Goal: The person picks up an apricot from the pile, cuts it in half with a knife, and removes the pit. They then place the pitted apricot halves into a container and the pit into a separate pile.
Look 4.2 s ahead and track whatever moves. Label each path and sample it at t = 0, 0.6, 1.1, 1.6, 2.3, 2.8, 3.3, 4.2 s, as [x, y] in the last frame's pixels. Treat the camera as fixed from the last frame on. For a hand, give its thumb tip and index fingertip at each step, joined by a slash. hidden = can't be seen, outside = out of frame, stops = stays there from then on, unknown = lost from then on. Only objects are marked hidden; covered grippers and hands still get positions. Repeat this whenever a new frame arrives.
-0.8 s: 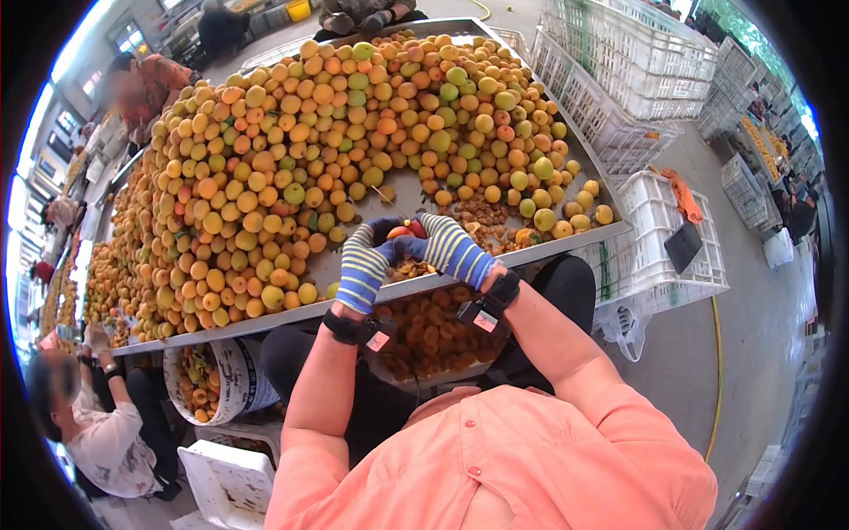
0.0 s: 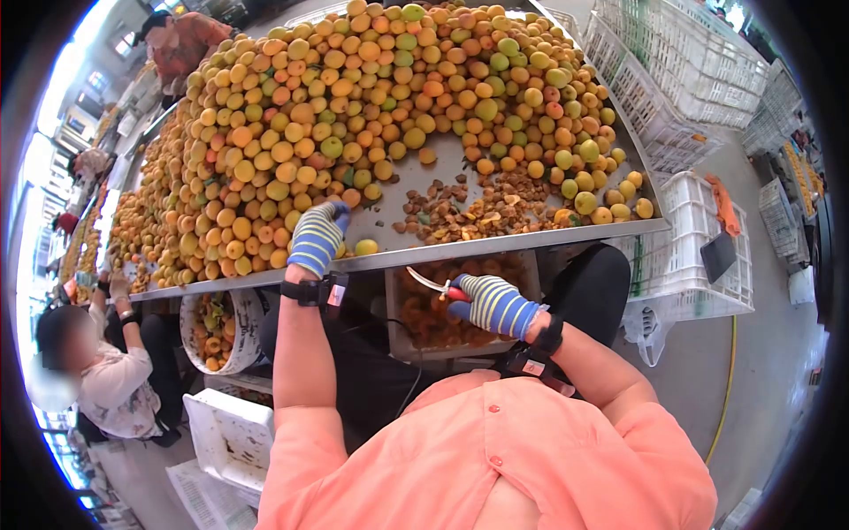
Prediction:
curved knife with red handle: [442, 288] [453, 279] [437, 190] [431, 188] [418, 201] [428, 206] stops
yellow apricot: hidden [351, 222] [413, 208] [418, 210] [399, 191] [406, 193] [409, 192] [411, 188]
left hand: [348, 217]/[344, 209] [361, 208]/[359, 210] [392, 196]/[421, 195] [411, 199]/[426, 197] [380, 183]/[401, 179] [395, 183]/[407, 174] [398, 184]/[416, 174] [389, 177]/[426, 176]
right hand: [452, 309]/[458, 294] [460, 299]/[468, 288] [444, 215]/[435, 216] [433, 209]/[439, 208] [427, 206]/[416, 229] [425, 216]/[435, 224] [429, 220]/[443, 217] [432, 217]/[446, 212]

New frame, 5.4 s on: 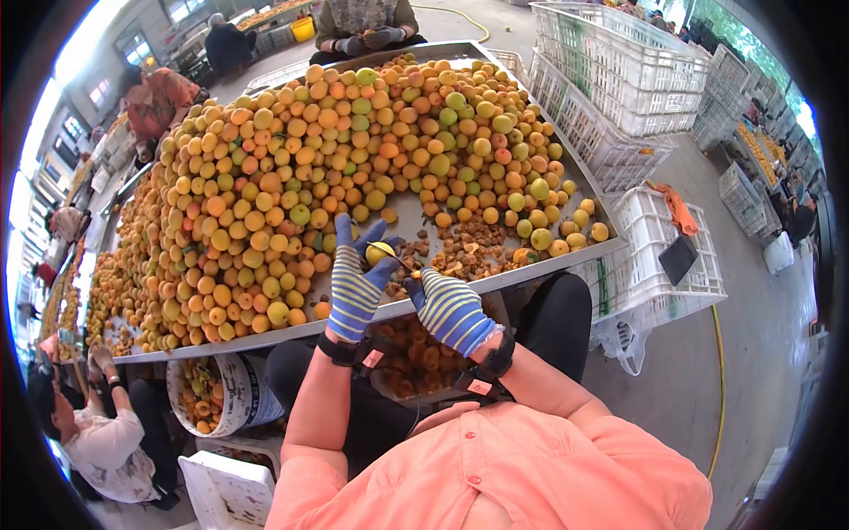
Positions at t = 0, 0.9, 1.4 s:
curved knife with red handle: [409, 269] [419, 239] [414, 255]
yellow apricot: [379, 254] [404, 266] [398, 268]
left hand: [390, 262]/[347, 215] [415, 268]/[403, 229] [384, 256]/[398, 237]
right hand: [409, 283]/[424, 284] [405, 263]/[423, 256] [408, 276]/[417, 265]

